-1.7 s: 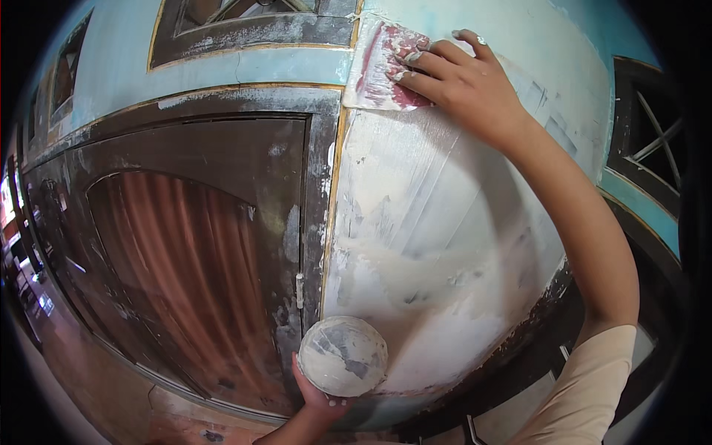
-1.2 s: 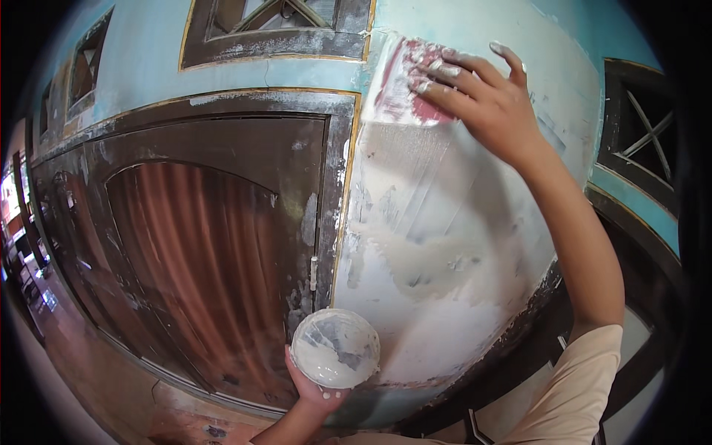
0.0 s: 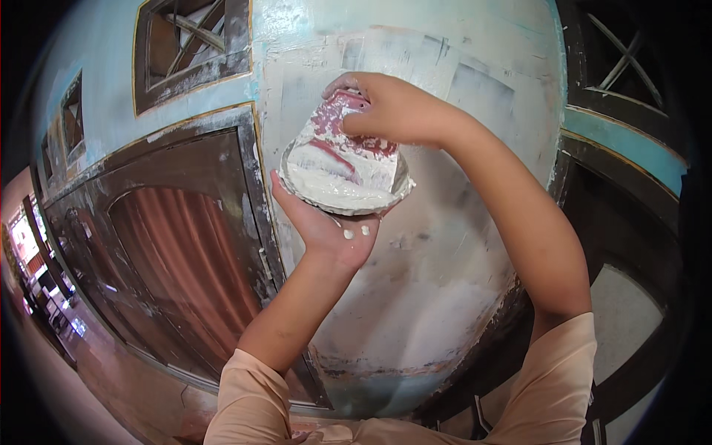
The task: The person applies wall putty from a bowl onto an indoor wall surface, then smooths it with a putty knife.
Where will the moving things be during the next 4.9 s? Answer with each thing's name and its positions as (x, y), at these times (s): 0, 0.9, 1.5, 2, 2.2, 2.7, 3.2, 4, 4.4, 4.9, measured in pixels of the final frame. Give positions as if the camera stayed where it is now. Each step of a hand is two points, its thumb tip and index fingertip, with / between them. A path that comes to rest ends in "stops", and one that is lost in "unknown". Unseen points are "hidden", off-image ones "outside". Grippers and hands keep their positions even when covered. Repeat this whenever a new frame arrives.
round bowl of putty: (343, 184) (345, 174) (359, 194) (357, 205) (357, 209) (355, 222) (369, 254) (384, 323) (412, 319) (436, 319)
red putty scraper: (347, 147) (433, 26) outside outside outside outside outside (403, 308) (458, 293) (519, 269)
left hand: (273, 171)/(333, 138) (266, 182)/(323, 141) (283, 199)/(337, 168) unknown
right hand: (351, 128)/(335, 103) (452, 20)/(452, 15) outside outside outside outside (522, 7)/outside (411, 306)/(403, 290) (470, 299)/(475, 289) (523, 277)/(532, 267)

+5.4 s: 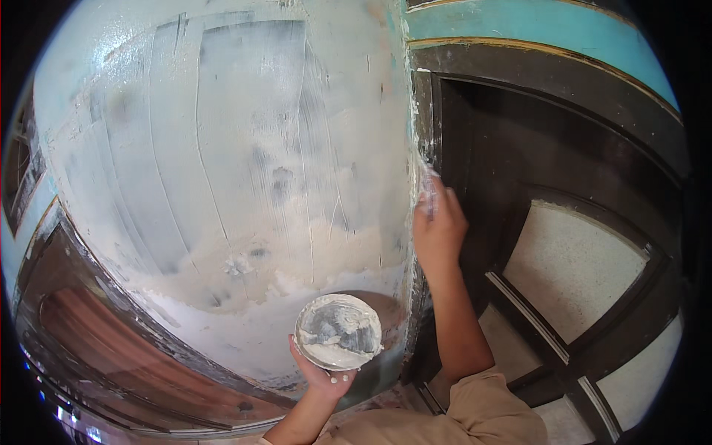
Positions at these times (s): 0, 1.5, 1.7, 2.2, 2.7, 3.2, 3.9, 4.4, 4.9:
round bowl of putty: (338, 332) (339, 336) (342, 338) (334, 338) (326, 338) (328, 342) (332, 346) (328, 347) (323, 351)
red putty scraper: (427, 187) (424, 210) (422, 217) (409, 222) (415, 225) (412, 235) (410, 241) (413, 244) (406, 255)
right hand: (426, 202)/(431, 171) (416, 229)/(422, 198) (415, 233)/(421, 203) (409, 235)/(412, 209) (413, 241)/(420, 215) (411, 249)/(417, 221) (405, 262)/(414, 234) (409, 265)/(417, 237) (401, 269)/(408, 244)

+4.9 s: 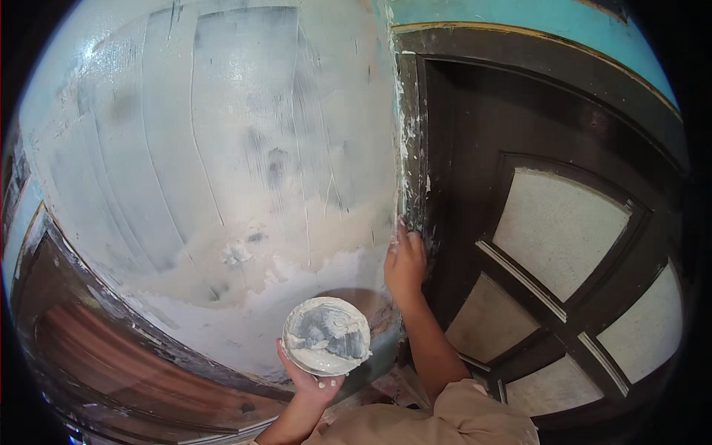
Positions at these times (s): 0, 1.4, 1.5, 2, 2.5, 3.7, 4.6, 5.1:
red putty scraper: (399, 231) (416, 189) (415, 197) (414, 187) (414, 181) (409, 233) (389, 259) (376, 269)
left hand: (278, 341)/(314, 320) (273, 355)/(307, 330) (274, 353)/(308, 329) (277, 350)/(310, 327) (279, 361)/(300, 329) (288, 345)/(321, 320) (287, 365)/(303, 331) (306, 357)/(290, 341)
right hand: (395, 246)/(400, 220) (418, 201)/(423, 189) (415, 209)/(420, 197) (416, 197)/(419, 191) (416, 190)/(419, 181) (415, 244)/(419, 240) (388, 281)/(386, 267) (368, 289)/(366, 270)

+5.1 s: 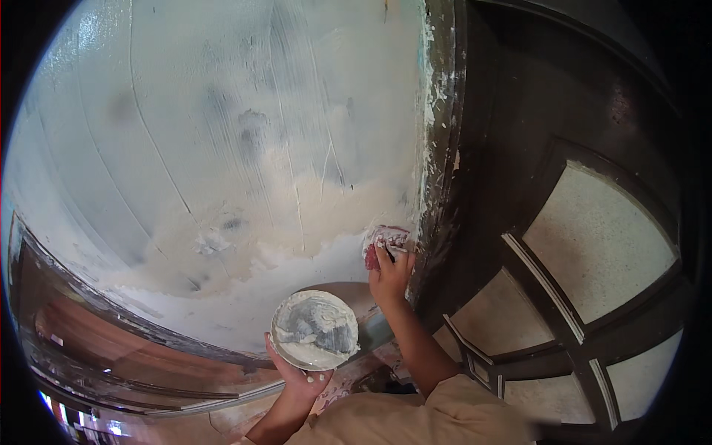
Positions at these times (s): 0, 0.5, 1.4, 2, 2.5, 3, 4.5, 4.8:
round bowl of putty: (314, 330) (312, 331) (295, 324) (300, 318) (324, 323) (323, 319) (302, 316) (302, 317)
red putty scraper: (386, 245) (385, 284) (350, 297) (347, 289) (343, 284) (331, 302) (289, 300) (284, 308)
left hand: (299, 350)/(285, 324) (265, 352)/(292, 318) (270, 365)/(270, 325) (275, 361)/(274, 321) (277, 330)/(309, 300) (277, 323)/(311, 296) (259, 327)/(285, 297) (257, 327)/(289, 297)
right hand: (375, 266)/(374, 246) (392, 298)/(392, 280) (365, 287)/(344, 269) (359, 278)/(344, 257) (354, 276)/(337, 258) (352, 303)/(326, 288) (310, 310)/(288, 286) (303, 311)/(283, 291)

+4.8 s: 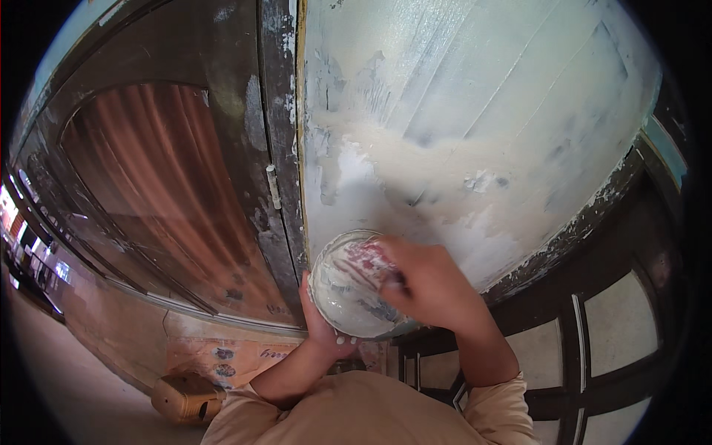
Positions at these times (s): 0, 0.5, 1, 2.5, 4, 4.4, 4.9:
round bowl of putty: (359, 286) (356, 283) (350, 281) (335, 274) (340, 275) stops
red putty scraper: (367, 263) (355, 259) (343, 256) (368, 290) (333, 253) (336, 244) (333, 250)
left hand: (303, 272)/(355, 258) (300, 269)/(350, 253) (296, 268)/(346, 250) (281, 262)/(338, 244) (283, 276)/(332, 248) (282, 268)/(335, 240) (280, 267)/(330, 239)
right hand: (387, 278)/(379, 243) (378, 271)/(369, 237) (373, 268)/(355, 235) (400, 299)/(379, 304) (368, 261)/(361, 232) (365, 245)/(355, 217) (363, 254)/(345, 213)

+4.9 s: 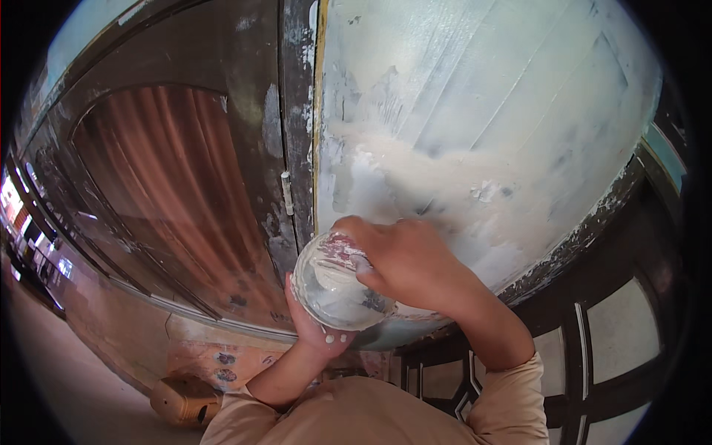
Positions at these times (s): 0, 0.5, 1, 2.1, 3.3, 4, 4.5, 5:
round bowl of putty: (344, 283) (360, 291) (380, 294) (385, 292) (397, 272) (389, 280) (395, 283) (397, 284)
red putty scraper: (339, 261) (355, 269) (385, 262) (396, 261) (420, 240) (405, 250) (432, 234) (426, 241)
left hand: (285, 276)/(335, 251) (312, 280)/(355, 261) (330, 285)/(369, 264) (337, 278)/(377, 260) (343, 258)/(390, 242) (333, 267)/(383, 248) (340, 273)/(386, 253) (347, 277)/(385, 258)
right hand: (368, 267)/(353, 227) (383, 282)/(359, 246) (410, 280)/(386, 243) (412, 270)/(390, 232) (436, 254)/(423, 216) (422, 258)/(407, 216) (437, 256)/(438, 212) (434, 257)/(433, 217)

